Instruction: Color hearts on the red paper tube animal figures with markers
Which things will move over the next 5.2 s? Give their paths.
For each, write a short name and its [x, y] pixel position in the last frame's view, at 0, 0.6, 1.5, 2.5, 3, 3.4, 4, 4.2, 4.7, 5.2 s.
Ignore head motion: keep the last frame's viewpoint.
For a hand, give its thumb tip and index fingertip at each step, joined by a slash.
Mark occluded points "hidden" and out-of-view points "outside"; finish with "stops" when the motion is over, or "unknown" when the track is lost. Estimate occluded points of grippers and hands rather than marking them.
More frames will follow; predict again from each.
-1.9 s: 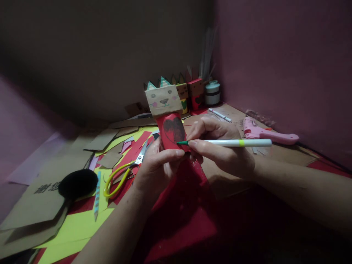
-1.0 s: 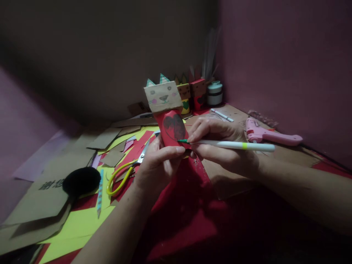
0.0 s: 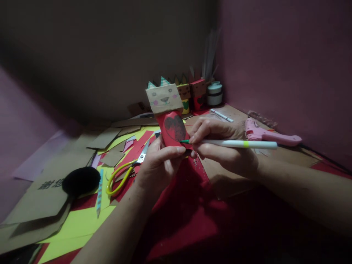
left hand: [189, 148]/[186, 132] [189, 147]/[187, 132] [186, 147]/[187, 136] [187, 148]/[187, 136] [186, 149]/[188, 138] [185, 150]/[187, 139] [180, 148]/[188, 138] [182, 149]/[189, 139] [191, 149]/[185, 136] [194, 151]/[189, 138]
right hand: [196, 148]/[198, 151] [196, 148]/[199, 152] [197, 150]/[199, 155] [196, 148]/[198, 154] [199, 143]/[204, 145] [198, 146]/[200, 151] [198, 142]/[206, 139] [198, 143]/[205, 137] [195, 149]/[197, 153] [196, 146]/[197, 149]

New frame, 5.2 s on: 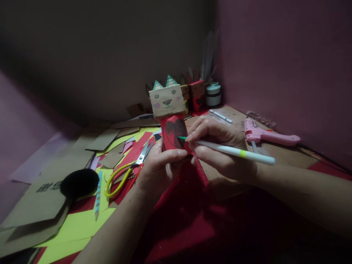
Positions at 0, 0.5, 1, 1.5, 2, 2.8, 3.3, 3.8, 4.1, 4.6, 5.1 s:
white marker with green tip: [227, 150] [225, 148] [225, 151] [228, 147] [228, 151] [223, 155] [226, 151] [224, 158] [224, 155] [228, 154] [228, 155]
right hand: [194, 147]/[195, 150] [194, 146]/[195, 150] [193, 147]/[194, 151] [196, 142]/[198, 146] [195, 146]/[197, 150] [191, 151]/[192, 154] [193, 147]/[194, 152] [191, 152]/[190, 156] [189, 149]/[191, 153] [188, 146]/[194, 153] [188, 151]/[194, 157]

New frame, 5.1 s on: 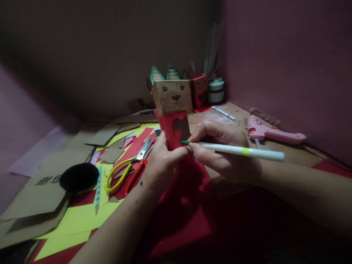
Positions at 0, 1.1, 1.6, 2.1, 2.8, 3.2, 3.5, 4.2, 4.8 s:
white marker with green tip: [233, 150] [234, 149] [232, 150] [231, 149] [231, 144] [230, 149] [229, 150] [229, 151] [225, 152]
right hand: [191, 145]/[196, 152] [194, 144]/[198, 151] [192, 142]/[197, 147] [191, 142]/[194, 147] [193, 140]/[190, 141] [195, 145]/[197, 146] [196, 144]/[196, 146] stops

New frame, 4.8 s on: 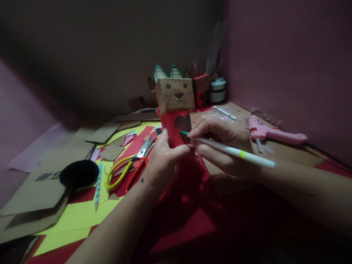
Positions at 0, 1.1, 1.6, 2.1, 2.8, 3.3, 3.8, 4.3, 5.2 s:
white marker with green tip: [228, 149] [231, 146] [229, 147] [233, 147] [233, 146] [234, 145] [238, 144] [239, 142] [241, 145]
right hand: [196, 143]/[197, 144] [197, 140]/[196, 141] [197, 143]/[198, 144] [199, 142]/[199, 147] [196, 142]/[198, 144] [194, 140]/[197, 144] [193, 136]/[199, 143] [193, 135]/[201, 143] [194, 136]/[204, 142]

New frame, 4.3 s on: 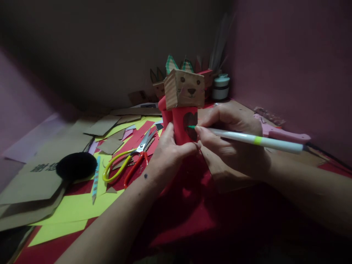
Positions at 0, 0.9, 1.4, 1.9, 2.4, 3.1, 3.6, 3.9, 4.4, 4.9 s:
red paper tube animal with cardboard head and striped ears: [183, 106] [183, 106] [183, 105] [183, 105] [183, 106] [183, 105] [182, 103] [178, 102] [166, 95] [136, 99]
white marker with green tip: [245, 138] [248, 141] [253, 139] [249, 144] [252, 142] [252, 145] [255, 143] [258, 132] [231, 96] [174, 86]
right hand: [196, 130]/[205, 138] [198, 131]/[209, 137] [200, 127]/[212, 132] [198, 136]/[208, 144] [199, 135]/[208, 144] [201, 136]/[207, 145] [202, 131]/[209, 138] [208, 120]/[210, 118] [187, 108]/[192, 107] [148, 92]/[160, 102]

